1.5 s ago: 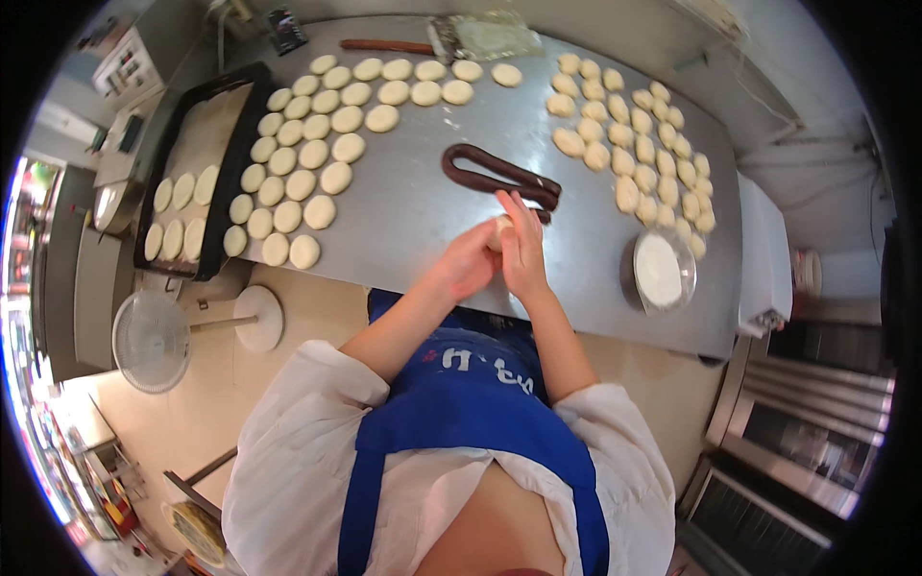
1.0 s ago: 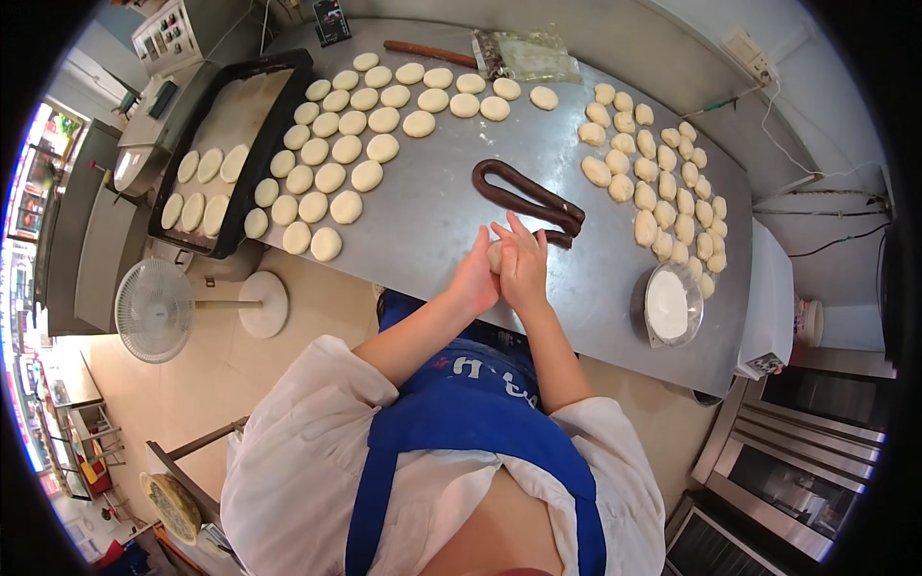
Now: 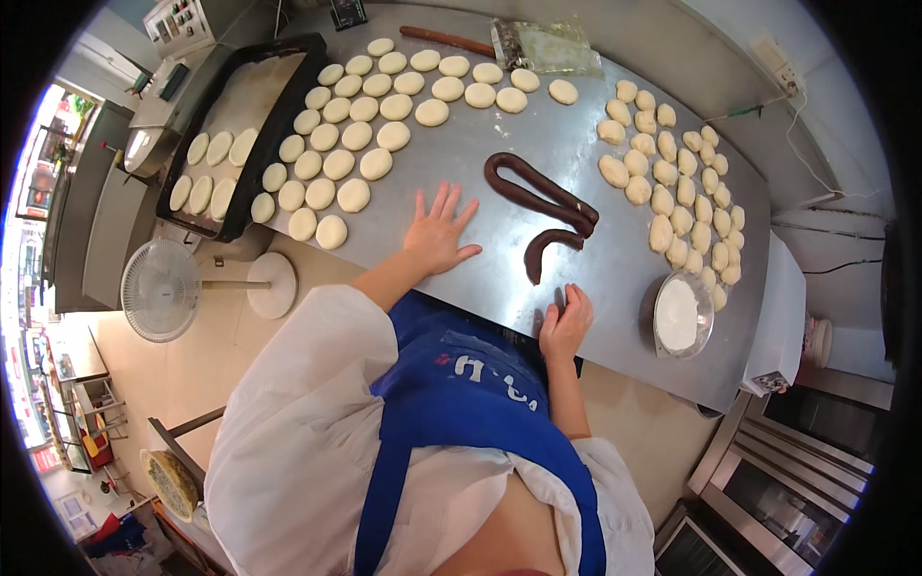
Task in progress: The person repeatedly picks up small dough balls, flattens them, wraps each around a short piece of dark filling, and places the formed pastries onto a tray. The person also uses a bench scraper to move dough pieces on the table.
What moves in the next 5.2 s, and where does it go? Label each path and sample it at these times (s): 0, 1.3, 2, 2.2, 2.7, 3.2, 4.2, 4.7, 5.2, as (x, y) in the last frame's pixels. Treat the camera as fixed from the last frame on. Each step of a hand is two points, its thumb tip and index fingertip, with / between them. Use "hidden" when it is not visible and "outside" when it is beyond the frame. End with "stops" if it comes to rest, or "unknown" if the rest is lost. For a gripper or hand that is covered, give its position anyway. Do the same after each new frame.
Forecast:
round filled dough bun: hidden (419, 247) (434, 253) (430, 248) (523, 119) (542, 105) stops
white bench scraper: hidden hidden hidden hidden hidden hidden (668, 321) (669, 315) (755, 306)
left hand: (472, 240)/(462, 197) (427, 260)/(411, 244) (452, 214)/(438, 199) (434, 249)/(423, 233) (525, 120)/(509, 107) (521, 167)/(532, 145) (471, 261)/(476, 243) (476, 254)/(480, 241) (648, 344)/(649, 320)
right hand: (554, 306)/(570, 287) (542, 302)/(556, 289) (546, 304)/(557, 293) (545, 305)/(558, 292) (540, 310)/(548, 299) (585, 295)/(585, 288) (656, 328)/(688, 334) (681, 326)/(690, 320) (762, 310)/(761, 310)

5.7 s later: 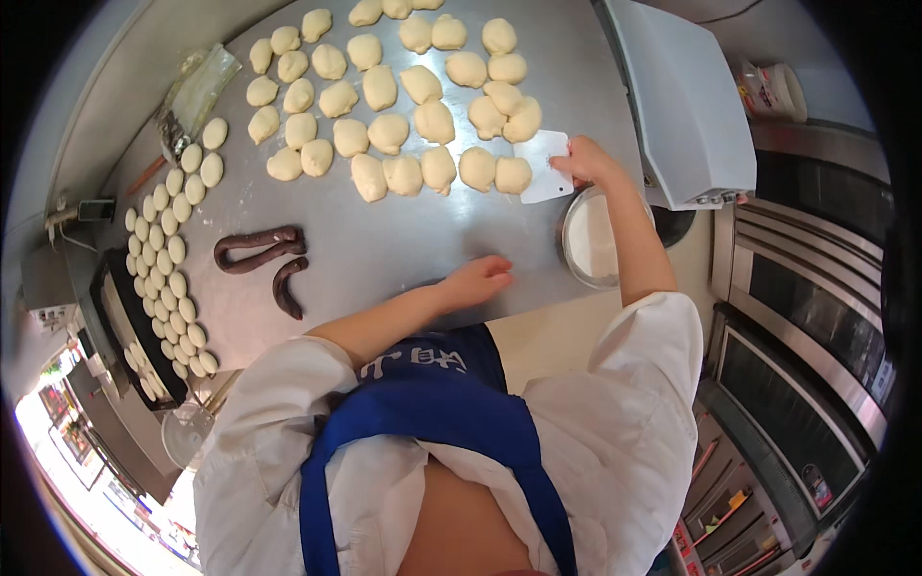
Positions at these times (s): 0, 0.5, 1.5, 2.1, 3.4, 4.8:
white bench scraper: (543, 166) (519, 168) (348, 218) (557, 27) (555, 59) (340, 237)
pale dough piece: (369, 177) (369, 177) (303, 223) (306, 212) stops
pale dough piece: (403, 174) (403, 174) (316, 251) stops
pale dough piece: (438, 168) (438, 168) (341, 258) (340, 270) stops
pale dough piece: (477, 168) (470, 185) (382, 256) (382, 254) (382, 254) (308, 312)
pale dough piece: (511, 174) (481, 218) (414, 268) stops
left hand: (508, 280)/(508, 265) (405, 259)/(409, 252) (238, 252)/(240, 226) (299, 275)/(301, 257) (364, 268)/(370, 254) (294, 310)/(310, 291)
right hand: (555, 163)/(566, 165) (517, 165)/(523, 169) (350, 217)/(361, 209) (562, 12)/(565, 0) (556, 53)/(555, 56) (294, 328)/(291, 311)

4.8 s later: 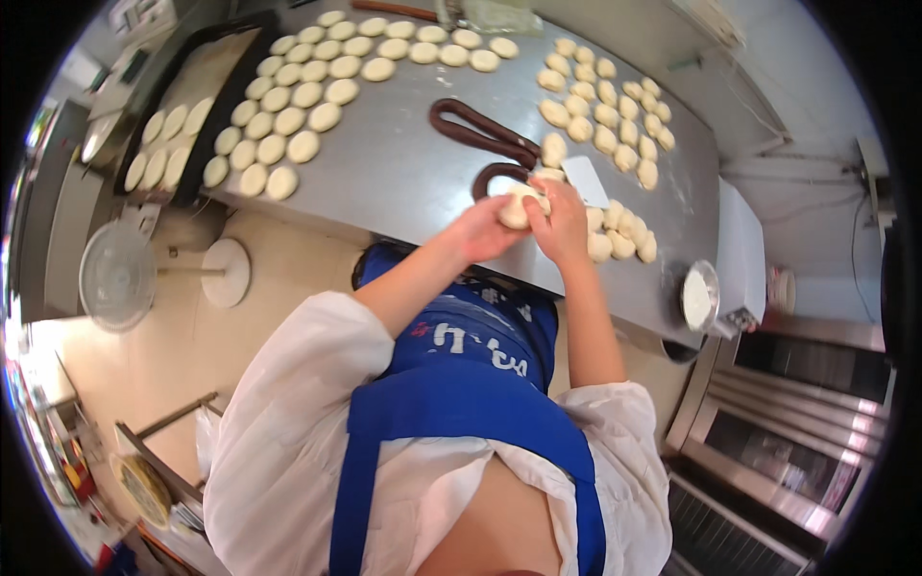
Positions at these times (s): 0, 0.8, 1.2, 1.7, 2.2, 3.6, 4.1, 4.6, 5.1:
short roll of dark filling: (488, 173) (488, 173) (488, 173) (488, 173) (488, 173) (488, 173) (488, 173) (488, 198) (493, 193)
pale dough piece: (520, 207) (509, 210) (504, 211) (467, 228) (434, 243) (488, 245) (478, 235) (478, 229) (490, 235)
left hand: (508, 196)/(526, 195) (509, 198)/(525, 195) (496, 182)/(505, 179) (461, 185)/(495, 198) (441, 224)/(453, 226) (508, 246)/(509, 233) (480, 208)/(492, 216) (483, 206)/(494, 213) (494, 204)/(510, 220)
right hand: (526, 200)/(533, 187) (516, 195)/(504, 191) (517, 189)/(501, 189) (486, 205)/(477, 187) (477, 209)/(501, 196) (554, 227)/(548, 248) (529, 211)/(523, 215) (503, 246)/(510, 233) (502, 235)/(511, 223)

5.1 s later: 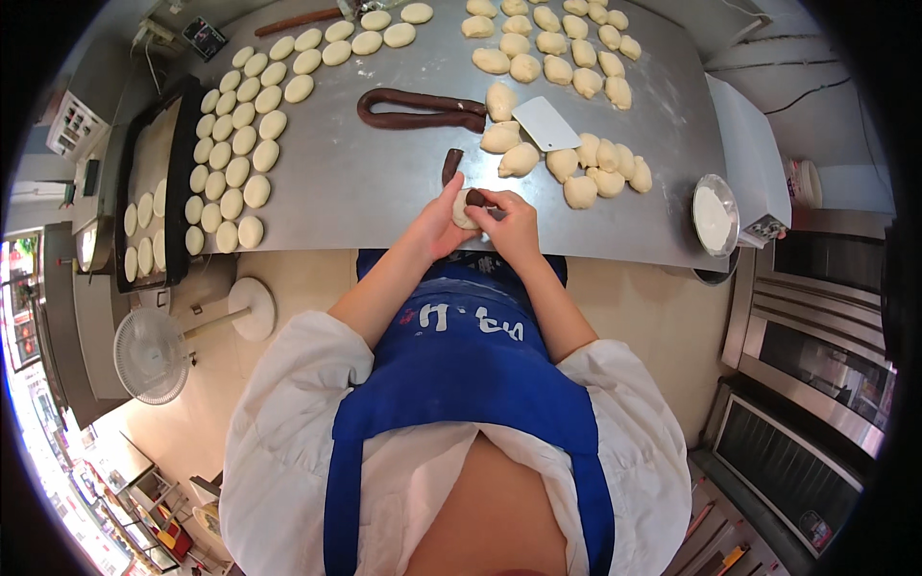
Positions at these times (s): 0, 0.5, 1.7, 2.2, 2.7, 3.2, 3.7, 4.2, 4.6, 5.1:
pale dough piece: (467, 210) (443, 208) (440, 221) (452, 211) (466, 177) (455, 180) (445, 183) (434, 187) (417, 199) hidden
small lump of dark filling: (477, 199) hidden (462, 214) (462, 205) hidden hidden hidden hidden hidden hidden
left hand: (458, 180)/(482, 190) (431, 189)/(456, 192) (453, 208)/(459, 200) (462, 192)/(475, 190) (481, 176)/(489, 158) (460, 173)/(479, 171) (465, 165)/(483, 162) (438, 157)/(468, 156) (422, 164)/(460, 164) (408, 175)/(440, 178)
right hand: (473, 210)/(482, 194) (525, 159)/(520, 184) (462, 220)/(464, 214) (484, 201)/(482, 178) (500, 156)/(477, 157) (462, 182)/(457, 187) (470, 154)/(455, 138) (454, 173)/(446, 155) (435, 181)/(430, 162) (426, 187)/(413, 174)

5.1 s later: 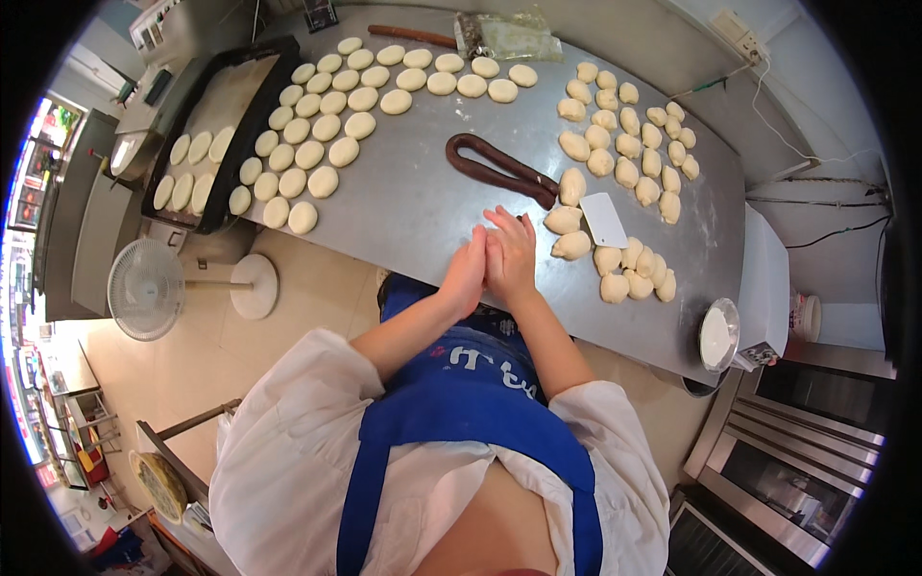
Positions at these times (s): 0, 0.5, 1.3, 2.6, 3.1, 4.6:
pale dough piece: hidden hidden (423, 240) (382, 131) stops
left hand: (477, 226)/(500, 237) (443, 234)/(431, 198) (452, 195)/(424, 161) (379, 139)/(359, 136) (479, 264)/(478, 250) (507, 223)/(504, 214)
right hand: (491, 242)/(481, 226) (541, 278)/(554, 256) (540, 282)/(546, 265) (557, 247)/(566, 234) (566, 181)/(585, 176) (512, 236)/(502, 237)

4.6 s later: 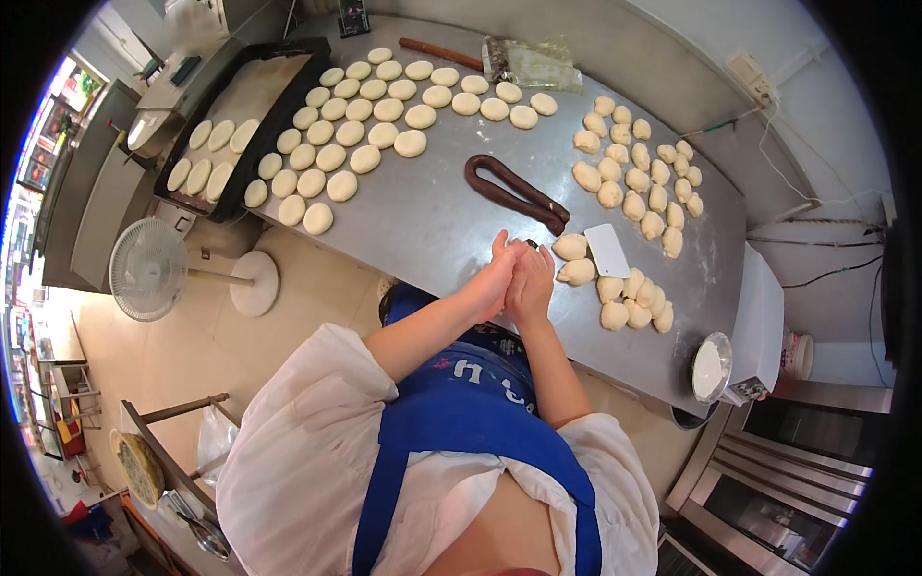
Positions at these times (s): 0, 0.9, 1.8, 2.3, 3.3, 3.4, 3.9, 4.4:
short roll of dark filling: (532, 245) (532, 245) (521, 266) (523, 257) stops
pale dough piece: hidden (501, 291) (515, 299) (522, 304) (511, 292) (518, 294) (509, 278) (491, 280)
small lump of dark filling: hidden hidden hidden (565, 307) (552, 289) (554, 282) (513, 278) (489, 274)
left hand: (520, 245)/(516, 237) (497, 242)/(529, 256) (503, 325)/(523, 284) (531, 299)/(541, 290) (513, 279)/(524, 286) (522, 277)/(535, 280) (517, 277)/(523, 275) (491, 263)/(502, 266)
right hand: (524, 258)/(514, 258) (506, 256)/(502, 254) (521, 298)/(531, 297) (585, 284)/(572, 297) (575, 274)/(556, 277) (548, 282)/(548, 268) (520, 293)/(524, 286) (519, 290)/(525, 276)

